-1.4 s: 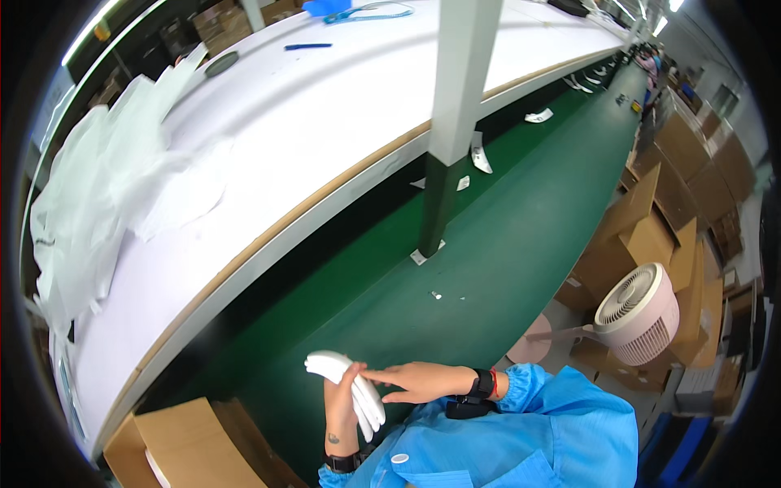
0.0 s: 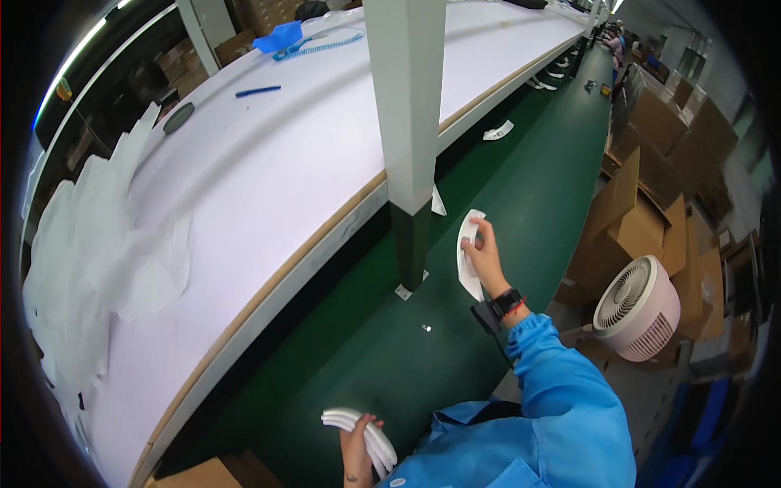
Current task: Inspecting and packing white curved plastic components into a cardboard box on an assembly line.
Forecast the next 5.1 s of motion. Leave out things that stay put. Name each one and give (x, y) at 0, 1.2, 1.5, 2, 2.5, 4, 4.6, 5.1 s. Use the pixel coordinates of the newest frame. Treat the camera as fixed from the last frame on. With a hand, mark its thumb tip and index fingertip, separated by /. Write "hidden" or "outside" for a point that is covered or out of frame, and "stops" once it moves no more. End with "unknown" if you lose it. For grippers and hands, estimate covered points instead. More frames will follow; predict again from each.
stack of white curved plastic parts: (366, 436) (399, 432) (394, 420) (384, 436) (372, 430) (371, 410) (392, 411) (389, 418)
white curved plastic part: (467, 254) (405, 433) hidden hidden hidden hidden hidden hidden
white curved plastic part: (437, 201) (437, 201) (437, 201) (437, 201) (378, 266) (280, 487) hidden hidden
left hand: (366, 417)/(360, 413) (399, 413)/(393, 402) (408, 407)/(399, 396) (388, 421)/(390, 417) (375, 413)/(376, 414) (351, 394)/(355, 387) (389, 403)/(389, 388) (396, 417)/(397, 398)
right hand: (463, 241)/(471, 219) (405, 397)/(381, 400) (407, 393)/(383, 390) (448, 314)/(440, 316) (408, 247)/(411, 251) (414, 394)/(383, 379) (401, 391)/(386, 373) (399, 404)/(381, 384)

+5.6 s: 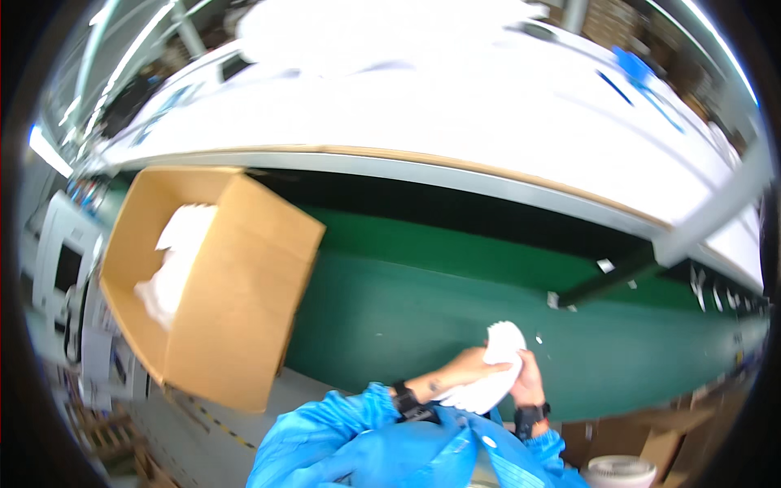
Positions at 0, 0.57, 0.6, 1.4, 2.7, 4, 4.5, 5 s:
stack of white curved plastic parts: (494, 366) (459, 336) (445, 338) (137, 247) (159, 276) (162, 275) stops
left hand: (510, 365)/(506, 359) (473, 363)/(449, 314) (459, 364)/(432, 311) (146, 253)/(133, 238) (165, 262)/(152, 266) (161, 259)/(159, 271) (163, 258)/(161, 270) (166, 254)/(162, 264)
right hand: (517, 349)/(497, 341) (483, 350)/(478, 309) (474, 353)/(469, 305) (485, 354)/(481, 352) unknown

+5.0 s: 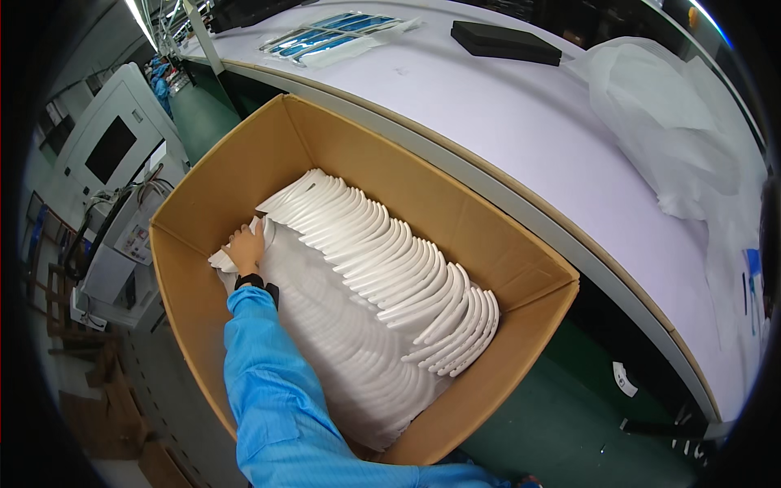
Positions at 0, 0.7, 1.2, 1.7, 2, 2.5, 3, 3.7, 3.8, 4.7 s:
stack of white curved plastic parts: (244, 244) (220, 250) hidden hidden hidden (252, 357) (243, 237) (242, 243) (242, 243) hidden
white curved plastic part: (624, 378) (624, 378) (624, 378) (624, 378) (609, 364) (581, 418) (564, 442) (562, 441) (561, 442) (582, 435)
left hand: (258, 222)/(244, 229) (234, 234)/(235, 222) (258, 155)/(252, 154) (481, 409)/(511, 357) (473, 413)/(512, 365) (520, 365)/(519, 321) (255, 244)/(236, 231) (250, 257)/(231, 245) (248, 258)/(231, 247) (236, 180)/(228, 171)
right hand: (530, 481)/(524, 479) outside/(508, 486) (526, 470)/(520, 468) (578, 384)/(588, 374) (584, 360)/(590, 353) (574, 395)/(574, 394) (566, 424)/(566, 419) (567, 427)/(566, 425) (565, 429)/(565, 427) (559, 425)/(574, 414)

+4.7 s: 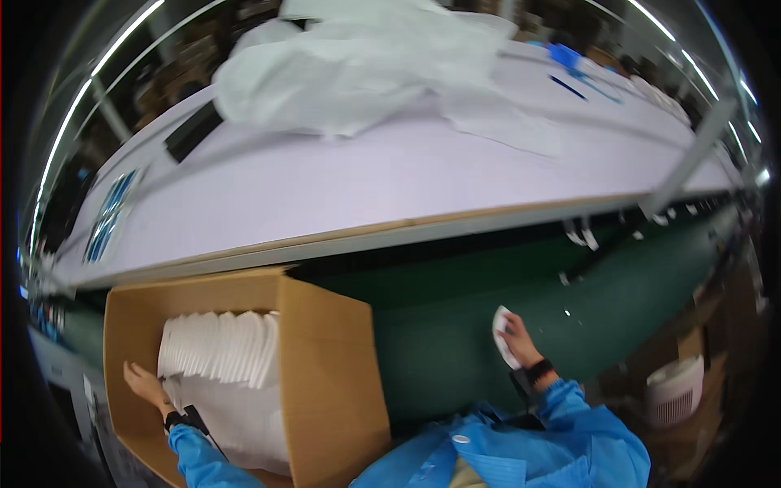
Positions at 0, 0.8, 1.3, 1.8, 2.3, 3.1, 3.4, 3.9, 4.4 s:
white curved plastic part: (502, 335) (555, 323) (575, 307) (531, 312) (522, 290) (580, 268) (580, 268) (583, 275) (578, 280)
white curved plastic part: (571, 232) (571, 232) (571, 232) (571, 232) (551, 246) (589, 276) (590, 275) (617, 245) hidden
left hand: (131, 362)/(124, 360) (520, 318)/(498, 312) (554, 304)/(544, 303) (495, 316)/(497, 319) (489, 308)/(487, 313) (511, 301)/(524, 296) (513, 300)/(523, 296) (524, 305)/(528, 304) (534, 309)/(519, 303)
right hand: (498, 334)/(503, 316) (530, 311)/(516, 302) (569, 299)/(536, 301) (540, 272)/(541, 262) (537, 253)/(539, 253) (548, 284)/(537, 268) (552, 288)/(532, 290) (569, 280)/(540, 282) unknown

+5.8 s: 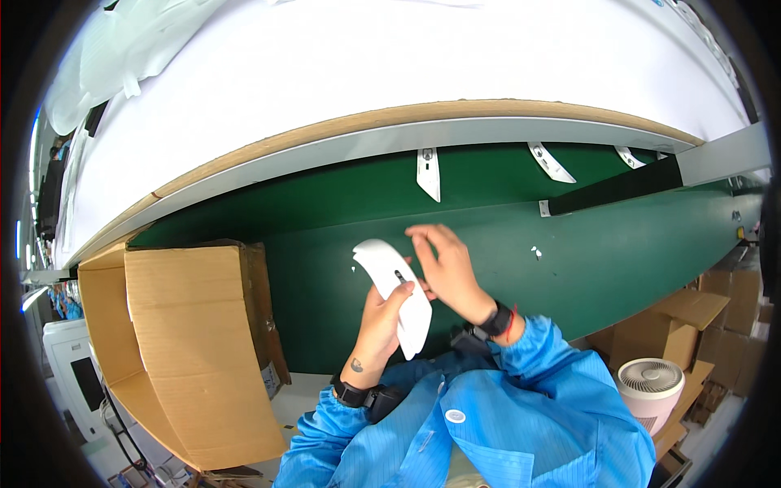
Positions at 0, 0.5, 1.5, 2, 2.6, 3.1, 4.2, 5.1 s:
white curved plastic part: (393, 303) (361, 318) (345, 317) (346, 311) (350, 315) (339, 320) (372, 301) (373, 296)
white curved plastic part: (400, 287) (366, 305) (348, 301) (351, 288) hidden hidden hidden hidden
white curved plastic part: (428, 172) (413, 182) (367, 210) (378, 237) (366, 294) (352, 298) hidden hidden
white curved plastic part: (550, 163) (550, 163) (550, 163) (550, 163) (467, 165) (434, 189) (395, 277) (396, 269)
white curved plastic part: (628, 157) (628, 157) (628, 157) (628, 157) (628, 157) (628, 157) (628, 157) (458, 181)
left hand: (412, 283)/(411, 263) (376, 303)/(374, 281) (350, 293)/(351, 277) (365, 287)/(354, 254) (363, 296)/(360, 265) (354, 304)/(354, 275) (405, 301)/(389, 264) (403, 296)/(387, 262)
right hand: (414, 244)/(412, 234) (408, 197)/(412, 187) (411, 225)/(399, 232) (443, 282)/(428, 246) (473, 190)/(477, 167) (438, 190)/(427, 180) (447, 268)/(427, 228) (493, 180)/(493, 171)

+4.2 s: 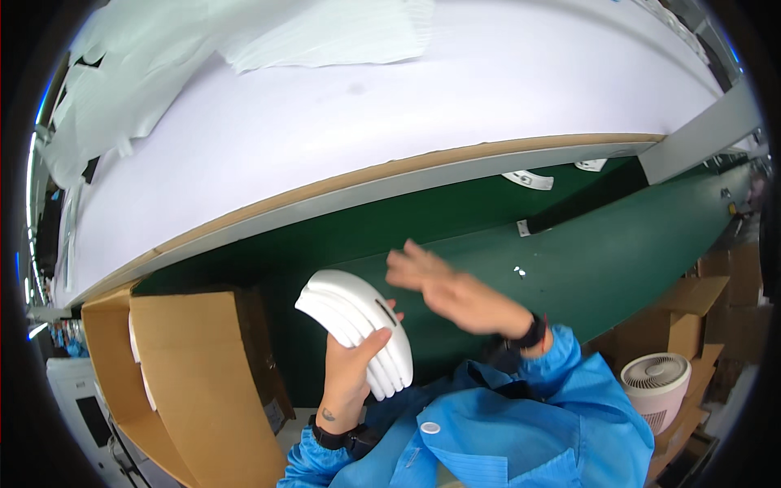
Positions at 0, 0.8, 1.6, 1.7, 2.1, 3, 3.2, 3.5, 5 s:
white curved plastic part: (358, 334) (359, 329) (362, 348) (361, 347) (373, 344) (385, 340) (391, 332) (395, 334) (392, 326)
white curved plastic part: (528, 181) (432, 217) (447, 324) (445, 326) (429, 323) (421, 325) (424, 320) (411, 319) hidden
white curved plastic part: (591, 165) (591, 165) (591, 165) (591, 165) (591, 165) (591, 165) (591, 165) (591, 165) (477, 278)
left hand: (387, 332)/(372, 299) (386, 328)/(371, 298) (400, 368)/(385, 317) (401, 364)/(386, 315) (410, 353)/(398, 321) (431, 355)/(416, 319) (427, 342)/(418, 311) (395, 340)/(409, 303) (410, 339)/(407, 293)
right hand: (424, 299)/(403, 264) (469, 210)/(469, 200) (402, 264)/(373, 237) (399, 266)/(370, 241) (395, 257)/(372, 235) (393, 291)/(373, 260) (396, 270)/(385, 249) (416, 252)/(405, 246) (493, 264)/(490, 245)

